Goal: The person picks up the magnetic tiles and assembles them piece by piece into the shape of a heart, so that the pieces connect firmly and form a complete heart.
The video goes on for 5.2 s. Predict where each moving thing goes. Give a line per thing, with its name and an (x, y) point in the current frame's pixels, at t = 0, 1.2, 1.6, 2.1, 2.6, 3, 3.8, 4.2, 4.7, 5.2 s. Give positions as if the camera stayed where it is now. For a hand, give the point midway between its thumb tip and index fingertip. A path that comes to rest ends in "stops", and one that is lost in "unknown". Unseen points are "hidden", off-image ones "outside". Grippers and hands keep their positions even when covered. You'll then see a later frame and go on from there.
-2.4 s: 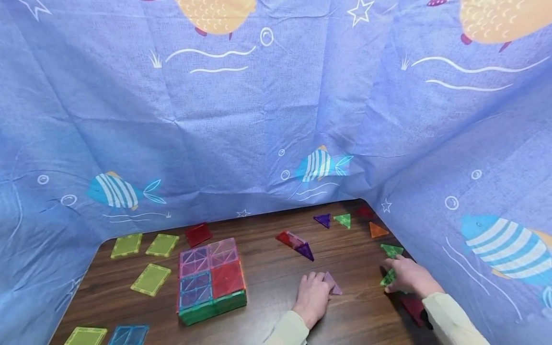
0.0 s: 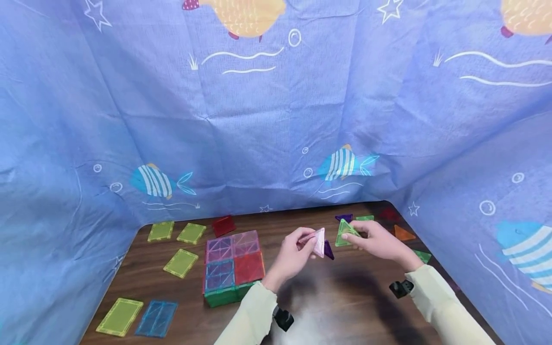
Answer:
pink triangle tile: (317, 241) (298, 266) (281, 267) (267, 269) (265, 269) (267, 270) (269, 262) (269, 260) (277, 276) (288, 266)
green triangle tile: (346, 234) (313, 265) (297, 264) (282, 265) (280, 266) (282, 265) (283, 259) (284, 257) (293, 269) (301, 257)
purple triangle tile: (346, 218) (346, 218) (342, 221) (342, 220) (340, 220) (338, 224) (312, 219) (300, 234) (300, 250) (298, 235)
left hand: (318, 240) (305, 265) (292, 264) (278, 266) (274, 266) (275, 265) (277, 258) (280, 256) (289, 259) (293, 249)
right hand: (348, 241) (319, 255) (343, 219) (349, 219) (344, 223) (345, 226) (314, 224) (302, 242) (300, 256) (303, 244)

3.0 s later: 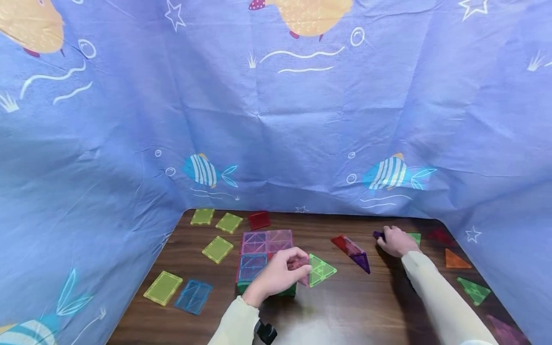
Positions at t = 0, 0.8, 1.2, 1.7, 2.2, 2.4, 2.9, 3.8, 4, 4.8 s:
pink triangle tile: (304, 273) (307, 266) (307, 264) (314, 281) (326, 273) (329, 266) (353, 257) (351, 273) stops
green triangle tile: (320, 270) (321, 265) (323, 263) (331, 277) (340, 266) (344, 254) (350, 241) (335, 255) (335, 255) (341, 258)
purple triangle tile: (379, 236) (355, 228) (341, 242) (341, 258) (340, 242) (339, 231) (334, 230) (326, 253) stops
left hand: (312, 269) (315, 263) (318, 261) (327, 266) (332, 256) (333, 247) (329, 259) (334, 303) (335, 306) (337, 310)
right hand: (386, 239) (356, 233) (341, 250) (339, 264) (342, 252) (344, 250) (348, 243) (339, 259) (338, 259) (349, 250)

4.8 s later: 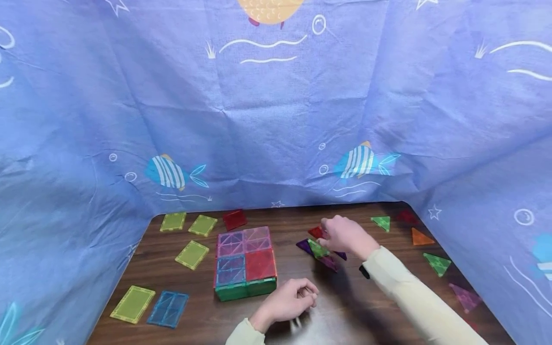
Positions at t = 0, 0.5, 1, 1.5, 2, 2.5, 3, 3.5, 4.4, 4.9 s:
green triangle tile: (382, 222) (382, 222) (376, 220) (377, 222) (379, 219) (366, 222) (356, 244) (352, 285) (327, 295) (322, 291)
left hand: (317, 302) (317, 307) (317, 310) (316, 311) (317, 311) (321, 300) (320, 286) (330, 295) (320, 298) (317, 294)
right hand: (325, 241) (376, 203) (384, 222) (382, 225) (387, 226) (372, 228) (358, 247) (356, 286) (434, 264) (436, 270)

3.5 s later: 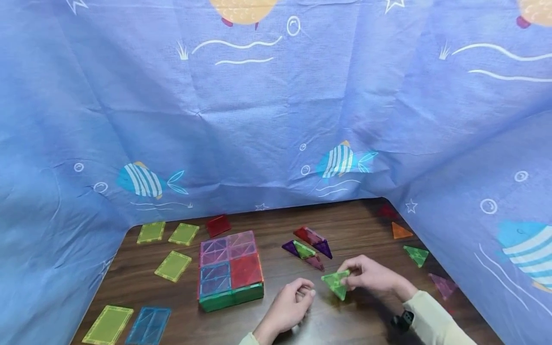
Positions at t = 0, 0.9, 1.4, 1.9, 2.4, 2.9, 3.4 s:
green triangle tile: (337, 284) (314, 296) (309, 292) (305, 287) (292, 263) (286, 255) (286, 259)
green triangle tile: (417, 255) (416, 258) (409, 253) (400, 241) (345, 227) (306, 254) (304, 256)
left hand: (317, 295) (308, 299) (304, 296) (300, 290) (286, 265) (280, 258) (281, 264)
right hand: (342, 285) (414, 256) (416, 262) (407, 247) (346, 235) (308, 262) (305, 267)

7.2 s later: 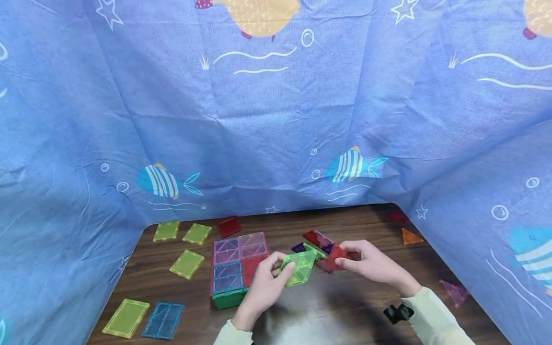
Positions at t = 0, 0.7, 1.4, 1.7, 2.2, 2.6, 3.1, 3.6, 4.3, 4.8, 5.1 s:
green triangle tile: (293, 271) (291, 291) (299, 302) (310, 302) (304, 276) (290, 269) stops
green triangle tile: (305, 262) (301, 274) (309, 289) (320, 300) (317, 282) (302, 274) stops
red triangle tile: (336, 259) (319, 271) (325, 284) (334, 300) (330, 288) (314, 280) (313, 279) (311, 284) stops
left hand: (295, 268) (297, 273) (309, 291) (317, 305) (314, 286) (321, 311) (325, 331) (332, 326) (404, 233) (396, 223) (393, 224)
right hand: (338, 264) (317, 274) (324, 288) (326, 307) (324, 292) (314, 283) (312, 283) (354, 272) (460, 303) (453, 300) (448, 299)

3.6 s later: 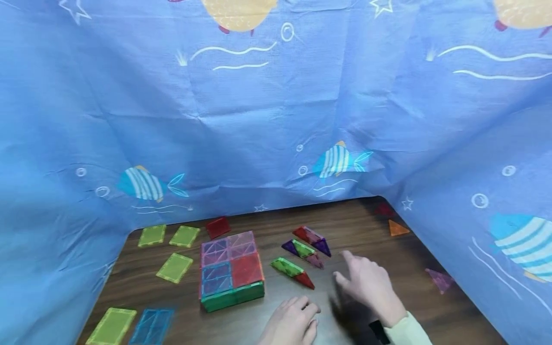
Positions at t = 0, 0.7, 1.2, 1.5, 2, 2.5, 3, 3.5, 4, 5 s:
red triangle tile: (386, 210) (386, 210) (387, 212) (387, 214) (367, 213) (336, 212) (274, 231) (255, 253) (256, 261) (245, 277)
pink triangle tile: (440, 280) (444, 275) (438, 276) (434, 276) (430, 274) (421, 262) (342, 222) (280, 248) (268, 257) (260, 275)
left hand: (322, 322) (391, 226) (384, 215) (381, 217) (380, 220) (340, 216) (281, 229) (262, 250) (261, 258) (257, 275)
right hand: (343, 267) (445, 291) (439, 288) (434, 288) (437, 288) (423, 268) (340, 233) (286, 256) (274, 264) (359, 216)

